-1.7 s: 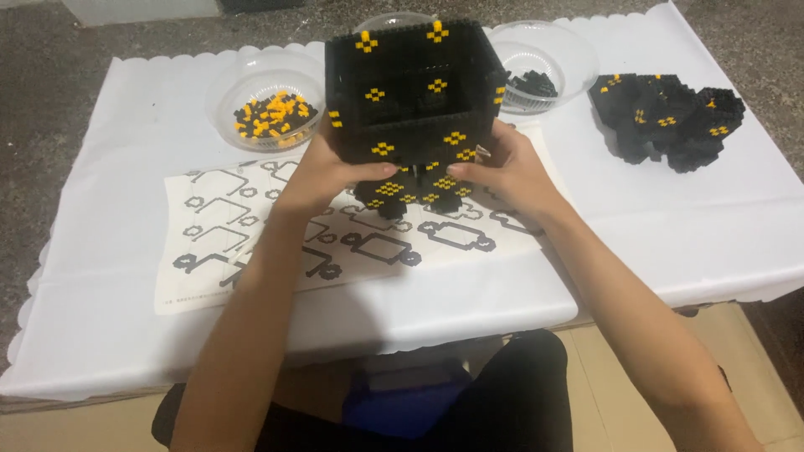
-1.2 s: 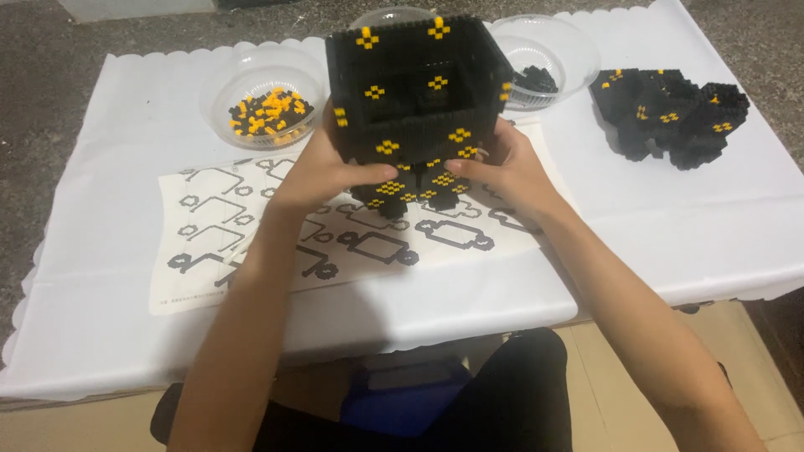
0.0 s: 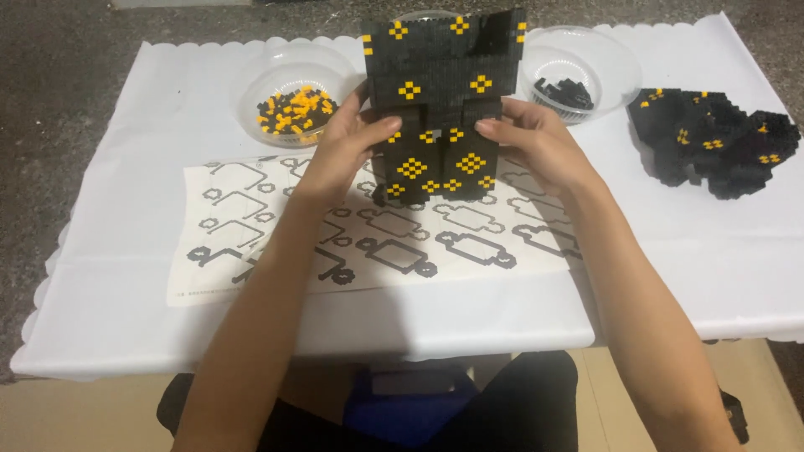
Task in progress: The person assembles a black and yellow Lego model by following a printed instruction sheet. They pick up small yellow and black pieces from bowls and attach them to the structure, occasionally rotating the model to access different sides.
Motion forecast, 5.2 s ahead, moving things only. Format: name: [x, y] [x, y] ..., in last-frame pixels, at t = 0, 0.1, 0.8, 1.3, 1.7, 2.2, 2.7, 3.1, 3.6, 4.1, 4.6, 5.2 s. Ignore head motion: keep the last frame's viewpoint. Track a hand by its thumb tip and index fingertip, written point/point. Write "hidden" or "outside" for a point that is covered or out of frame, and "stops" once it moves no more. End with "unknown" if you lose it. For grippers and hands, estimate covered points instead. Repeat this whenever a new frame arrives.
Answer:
large hollow black and yellow brick box: [443, 60] [447, 61] [489, 92] [493, 90] [498, 93] [493, 92] [494, 90] [493, 88] [501, 62] [523, 79] [535, 78] [530, 78]
black and yellow brick legs section: [435, 158] [437, 159] [464, 185] [464, 183] [466, 185] [465, 185] [465, 184] [467, 183] [474, 174] [466, 191] [463, 196] [458, 195]
left hand: [398, 119]/[387, 79] [400, 128]/[379, 77] [445, 170]/[420, 77] [441, 161]/[413, 72] [444, 165]/[420, 74] [449, 171]/[431, 84] [446, 178]/[417, 76] [447, 164]/[418, 77] [461, 167]/[395, 49] [465, 170]/[416, 48] [471, 173]/[418, 49] [462, 172]/[416, 47]
right hand: [477, 127]/[467, 113] [481, 129]/[473, 117] [519, 179]/[520, 127] [509, 170]/[509, 129] [508, 171]/[506, 122] [502, 181]/[503, 106] [521, 164]/[523, 110] [519, 149]/[523, 106] [533, 116]/[523, 95] [576, 139]/[549, 70] [559, 113]/[557, 71] [552, 118]/[551, 72]

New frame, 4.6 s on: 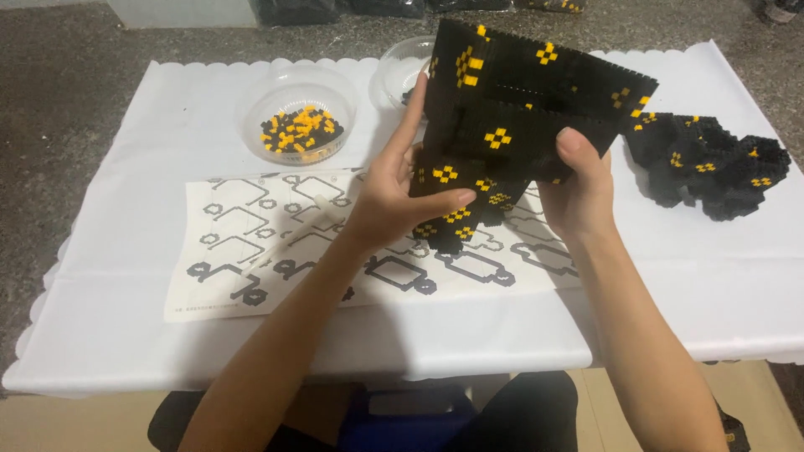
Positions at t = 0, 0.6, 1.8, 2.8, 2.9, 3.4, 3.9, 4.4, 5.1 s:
large hollow black and yellow brick box: [534, 103] [529, 103] [564, 89] [555, 94] [556, 93] [561, 92] [611, 84] [803, 154] [767, 276]
black and yellow brick legs section: [465, 216] [459, 215] [473, 182] [480, 182] [480, 181] [477, 181] [478, 181] [482, 185] [499, 172]
left hand: [472, 194]/[422, 75] [464, 193]/[420, 73] [452, 196]/[446, 127] [453, 212]/[446, 127] [464, 215]/[446, 125] [471, 196]/[464, 140] [468, 212]/[451, 122] [480, 189]/[481, 133] [537, 199]/[497, 143]
right hand: [557, 136]/[555, 95] [550, 141]/[549, 97] [610, 97]/[581, 84] [595, 97]/[586, 100] [598, 95]/[587, 95] [588, 99]/[573, 81] [646, 85]/[635, 60] outside [776, 332]/[802, 285]

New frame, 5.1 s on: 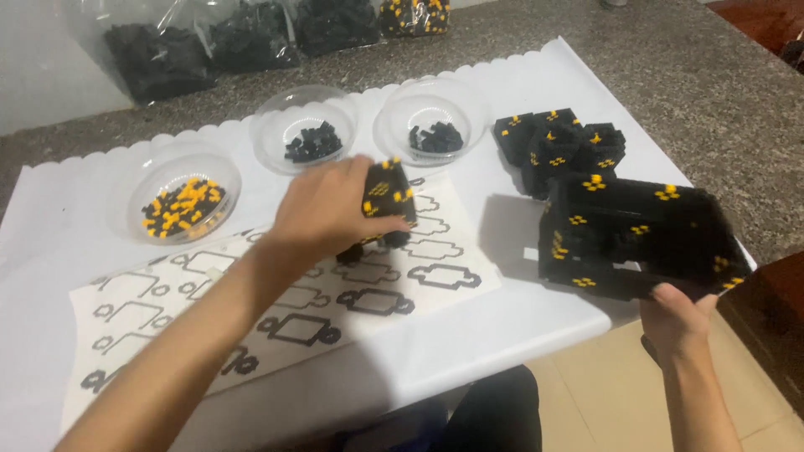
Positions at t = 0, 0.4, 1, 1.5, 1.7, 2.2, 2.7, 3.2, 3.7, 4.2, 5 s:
large hollow black and yellow brick box: [641, 239] [643, 256] [615, 237] [589, 227] [564, 228] [550, 227] [550, 227] [548, 235] [549, 220] [558, 205] [557, 211]
black and yellow brick legs section: [381, 203] [447, 142] [512, 81] [509, 68] stops
small black and yellow brick limb: [601, 148] [601, 148] [601, 148] [601, 148] [601, 148] [601, 148] [601, 148] [649, 176] [614, 139] [606, 127] [599, 134]
right hand: [658, 288]/[673, 239] [663, 306]/[661, 256] [621, 286]/[669, 216] [586, 287]/[647, 206] [581, 288]/[642, 221] [497, 293]/[571, 240] [657, 272]/[711, 239] [652, 159]/[674, 143] [613, 149]/[620, 104] [598, 127]/[591, 96] [576, 144]/[578, 106]

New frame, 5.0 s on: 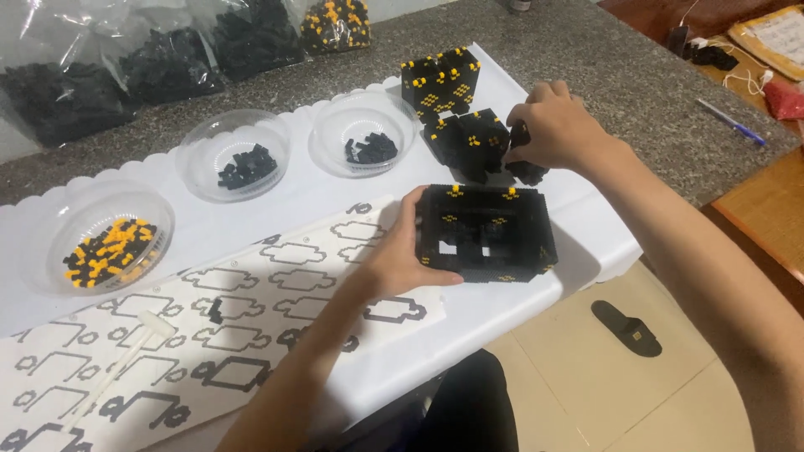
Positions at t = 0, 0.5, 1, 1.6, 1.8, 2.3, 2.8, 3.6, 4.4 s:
large hollow black and yellow brick box: [485, 234] [424, 169] [350, 126] [355, 128] [355, 129] [363, 126] [361, 130] [565, 202] [558, 209]
small black and yellow brick limb: [528, 153] [523, 156] [523, 156] [523, 156] [523, 156] [523, 156] [547, 139] [537, 138] [537, 138]
small black and yellow brick limb: [480, 148] [480, 148] [480, 148] [470, 187] [469, 185] [460, 176] stops
left hand: [459, 283]/[430, 189] [409, 232]/[368, 153] [344, 192]/[299, 137] [349, 193]/[303, 136] [348, 193]/[305, 137] [352, 192]/[310, 135] [352, 195]/[316, 134] [550, 260]/[481, 179] [516, 272]/[470, 193]
right hand: [512, 159]/[513, 122] [496, 124]/[474, 112] [449, 113]/[451, 80] [459, 176]/[451, 163] [458, 174]/[458, 157] [501, 147]/[499, 89] [534, 115]/[538, 115] [641, 146]/[604, 167] [685, 175]/[629, 177]

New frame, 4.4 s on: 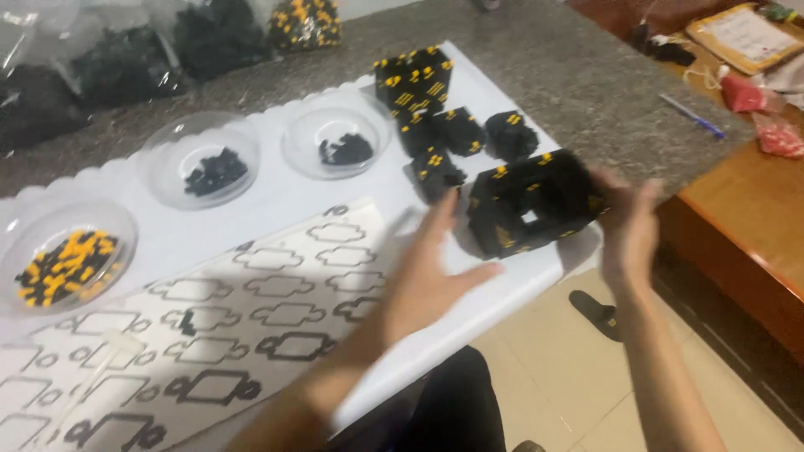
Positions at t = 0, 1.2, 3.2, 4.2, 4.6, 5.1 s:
printed instruction sheet: [191, 349] [191, 349] [191, 349] [175, 370] [211, 345] [196, 355]
tiny black brick cluster: [187, 323] [187, 323] [187, 323] [187, 323] [187, 323] [208, 315]
left hand: [493, 271]/[445, 193] [63, 322]/outside [85, 364]/[68, 371] outside [11, 364]/outside outside
right hand: [651, 169]/[598, 172] [287, 190]/[283, 186] [319, 167]/[325, 176] [312, 254]/[281, 247] [174, 347]/[138, 333] [221, 327]/[200, 314]

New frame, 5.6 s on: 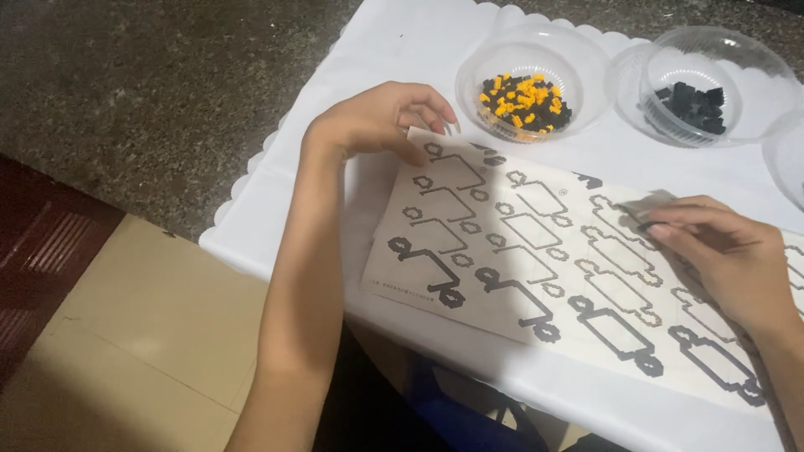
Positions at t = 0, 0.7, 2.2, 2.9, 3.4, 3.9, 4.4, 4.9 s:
tiny black brick cluster: [646, 226] [653, 222] [658, 212] [666, 207] [694, 198] [693, 198] [702, 196] [704, 197]
tiny yellow brick: hidden hidden hidden hidden hidden [672, 184] [688, 194] [688, 195]
left hand: [420, 164]/[450, 128] [423, 167]/[450, 129] [428, 149]/[447, 104] [514, 68]/[534, 77] [692, 153]/[696, 144] [673, 186]/[680, 174] [689, 200]/[688, 185] [688, 201]/[682, 185]
right hand: [653, 234]/[651, 218] [656, 237]/[653, 210] [669, 204]/[648, 195] [663, 217]/[649, 190] [686, 204]/[691, 180] [699, 207]/[696, 182] [702, 207]/[705, 184] [702, 209]/[706, 186]

